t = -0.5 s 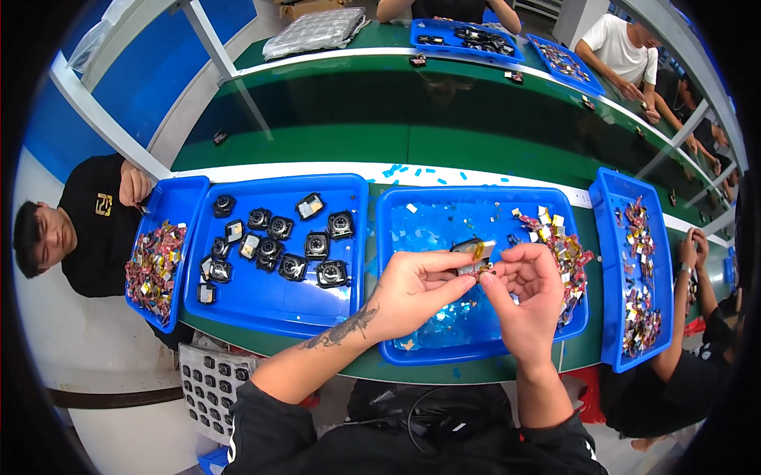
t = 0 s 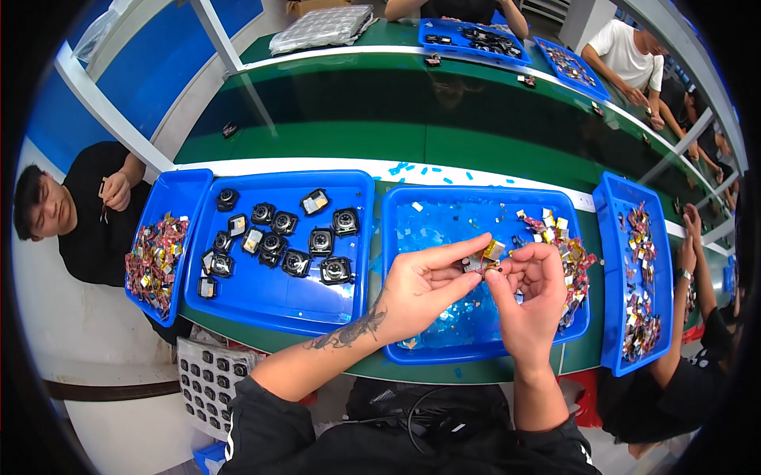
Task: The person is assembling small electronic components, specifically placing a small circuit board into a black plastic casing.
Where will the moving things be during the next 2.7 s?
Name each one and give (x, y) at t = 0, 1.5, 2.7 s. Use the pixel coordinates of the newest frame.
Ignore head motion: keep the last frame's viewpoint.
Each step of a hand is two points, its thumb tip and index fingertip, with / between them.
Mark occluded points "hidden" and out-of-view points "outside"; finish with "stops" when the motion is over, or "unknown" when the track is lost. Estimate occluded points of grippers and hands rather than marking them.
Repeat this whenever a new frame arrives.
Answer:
black casing with circuit board and yellow battery: (483, 258) (463, 139) (463, 139)
black plastic casing: (345, 221) (383, 209) (443, 241)
left hand: (473, 281)/(484, 237) (367, 177)/(405, 183) (463, 285)/(464, 271)
right hand: (488, 274)/(514, 256) (523, 199)/(524, 193) (479, 270)/(476, 273)

